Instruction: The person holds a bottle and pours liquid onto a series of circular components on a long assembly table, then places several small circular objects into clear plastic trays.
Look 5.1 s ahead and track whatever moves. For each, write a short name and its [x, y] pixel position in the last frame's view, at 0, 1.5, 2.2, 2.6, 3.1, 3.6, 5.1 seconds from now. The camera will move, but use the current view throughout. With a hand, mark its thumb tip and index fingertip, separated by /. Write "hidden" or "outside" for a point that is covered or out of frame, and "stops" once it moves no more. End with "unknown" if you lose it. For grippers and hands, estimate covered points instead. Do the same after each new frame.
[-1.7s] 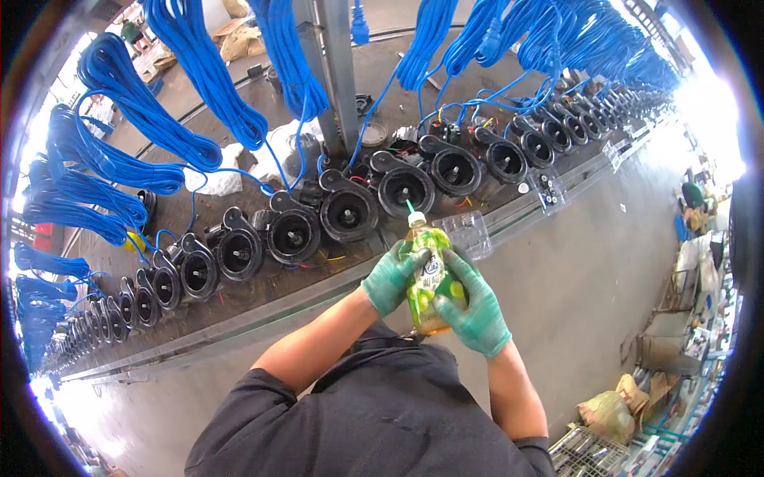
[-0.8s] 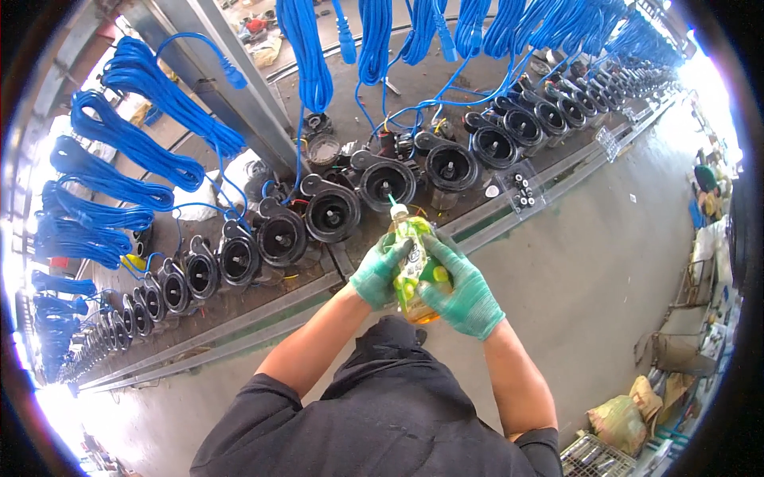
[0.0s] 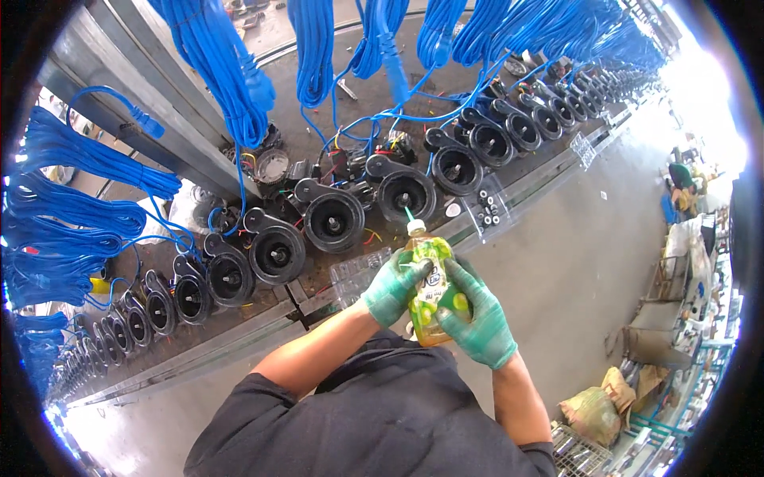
green-labeled plastic bottle with nozzle: [431, 286] [531, 215] [557, 198] [560, 189] [576, 173] [590, 165] [611, 147]
left hand: [430, 262]/[440, 248] [523, 191]/[518, 184] [556, 179]/[545, 173] [555, 171]/[544, 166] [573, 156]/[565, 153] [587, 147]/[578, 144] [608, 136]/[600, 133]
right hand: [445, 313]/[451, 263] [544, 230]/[543, 190] [573, 216]/[569, 180] [577, 201]/[569, 169] [590, 183]/[582, 158] [600, 176]/[595, 149] [623, 157]/[617, 137]

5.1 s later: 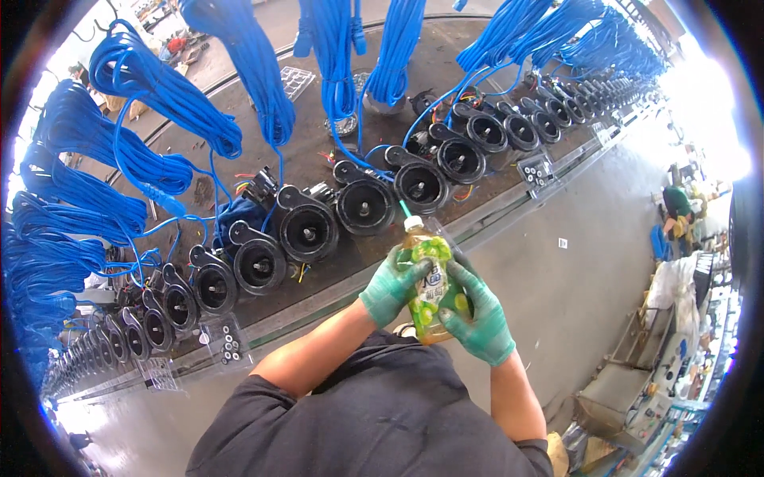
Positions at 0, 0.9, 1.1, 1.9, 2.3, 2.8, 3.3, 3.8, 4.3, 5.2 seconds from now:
green-labeled plastic bottle with nozzle: [429, 284] [502, 235] [500, 226] [525, 192] [558, 186] [565, 182] [576, 173] [591, 160] [595, 152] [612, 144]
left hand: [429, 260]/[431, 243] [497, 207]/[495, 201] [492, 202]/[491, 192] [516, 175]/[510, 171] [554, 170]/[550, 166] [560, 165]/[551, 160] [567, 155]/[562, 154] [586, 144]/[579, 141] [587, 142]/[575, 138] [608, 130]/[598, 130]
right hand: [445, 310]/[452, 262] [516, 249]/[514, 211] [518, 236]/[510, 200] [545, 201]/[537, 169] [573, 199]/[568, 169] [582, 192]/[574, 163] [590, 179]/[581, 155] [602, 168]/[595, 144] [610, 160]/[602, 137] [622, 152]/[615, 133]

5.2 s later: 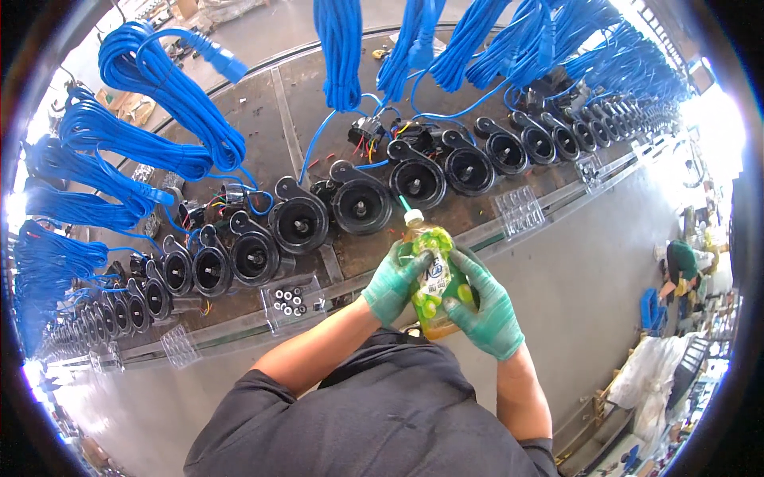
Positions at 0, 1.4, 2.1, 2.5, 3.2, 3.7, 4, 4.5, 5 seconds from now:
green-labeled plastic bottle with nozzle: [433, 278] [511, 240] [539, 218] [565, 204] [591, 198] [594, 194] [609, 188] [615, 184] [622, 176]
left hand: [428, 250]/[433, 235] [509, 216]/[506, 204] [539, 199]/[526, 192] [566, 184]/[562, 180] [589, 178]/[583, 175] [591, 176]/[584, 171] [607, 173]/[600, 169] [609, 173]/[596, 168] [617, 164]/[609, 160]
right hand: [451, 301]/[454, 253] [525, 257]/[525, 217] [557, 236]/[554, 201] [581, 220]/[579, 189] [601, 206]/[597, 181] [606, 203]/[601, 176] [619, 199]/[615, 175] [629, 195]/[624, 171] [633, 185]/[627, 164]

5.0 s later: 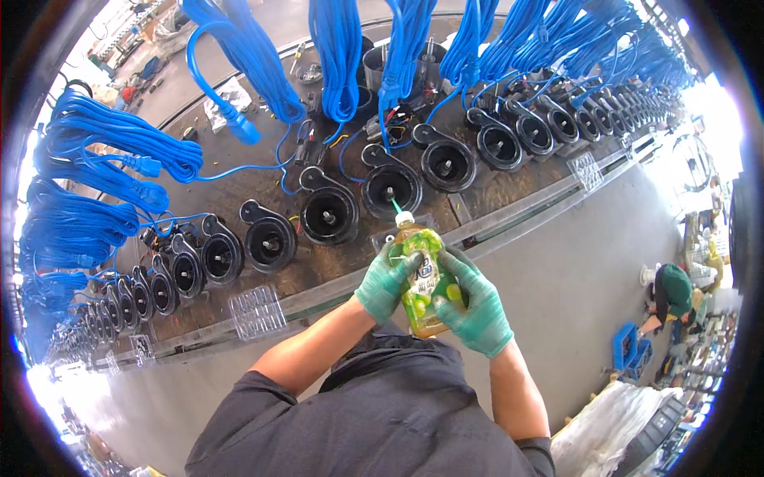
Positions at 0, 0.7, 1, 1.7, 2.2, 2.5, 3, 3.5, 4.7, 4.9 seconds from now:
green-labeled plastic bottle with nozzle: [424, 278] [488, 240] [505, 237] [538, 215] [562, 195] [566, 197] [588, 180] [604, 177] [623, 163] [630, 163]
left hand: [419, 254]/[424, 237] [480, 212]/[482, 201] [500, 210]/[499, 197] [534, 196]/[524, 187] [560, 176]/[552, 172] [560, 179]/[551, 172] [585, 162]/[579, 159] [600, 160]/[593, 155] [622, 149]/[616, 148] [628, 151]/[621, 149]
right hand: [442, 300]/[444, 254] [506, 250]/[503, 212] [519, 249]/[516, 208] [559, 230]/[553, 192] [579, 209]/[574, 178] [584, 209]/[577, 177] [599, 190]/[595, 164] [615, 189]/[613, 163] [633, 175]/[628, 154] [640, 176]/[636, 154]

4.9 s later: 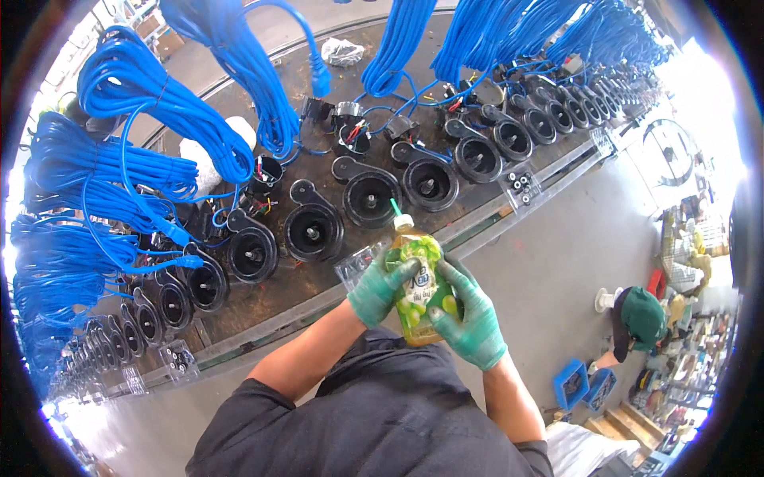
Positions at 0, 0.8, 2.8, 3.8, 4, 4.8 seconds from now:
green-labeled plastic bottle with nozzle: [420, 283] [488, 252] [571, 176] [599, 162] [603, 159] [611, 150]
left hand: [418, 261]/[427, 242] [481, 229]/[478, 214] [564, 159]/[559, 156] [592, 151]/[581, 146] [599, 148]/[590, 143] [608, 139]/[602, 137]
right hand: [439, 310]/[443, 262] [509, 272]/[509, 226] [585, 184]/[576, 158] [615, 173]/[608, 148] [617, 170]/[611, 146] [623, 158]/[617, 140]

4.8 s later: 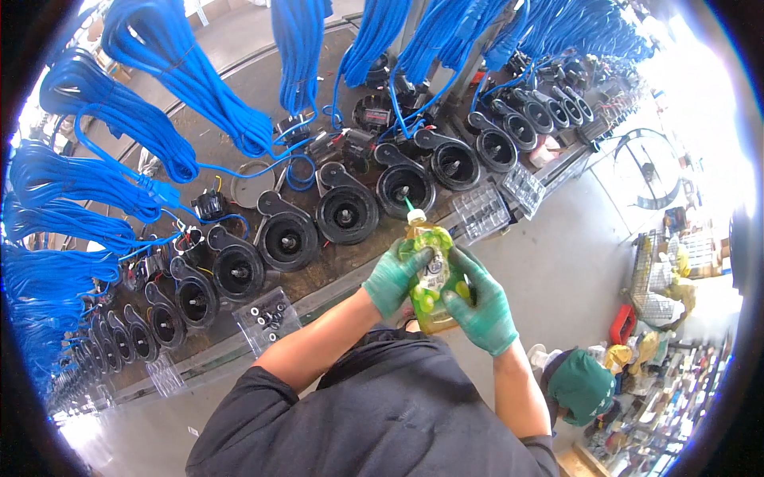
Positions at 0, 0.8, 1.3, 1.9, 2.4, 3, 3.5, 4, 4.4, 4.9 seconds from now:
green-labeled plastic bottle with nozzle: [431, 273] [489, 238] [521, 225] [540, 216] [551, 188] [572, 165] [586, 159] [583, 159] [596, 154] [600, 149]
left hand: [431, 249]/[434, 237] [482, 212]/[479, 203] [515, 203]/[510, 193] [534, 200]/[522, 189] [546, 172]/[535, 166] [568, 150]/[557, 147] [583, 145]/[570, 138] [578, 146]/[563, 140] [593, 142]/[584, 141] [597, 138]/[586, 134]
right hand: [450, 295]/[455, 251] [510, 247]/[506, 210] [538, 239]/[536, 203] [561, 232]/[556, 197] [570, 201]/[562, 171] [586, 172]/[577, 148] [597, 169]/[591, 145] [596, 167]/[588, 145] [610, 162]/[603, 145] [613, 160]/[607, 139]

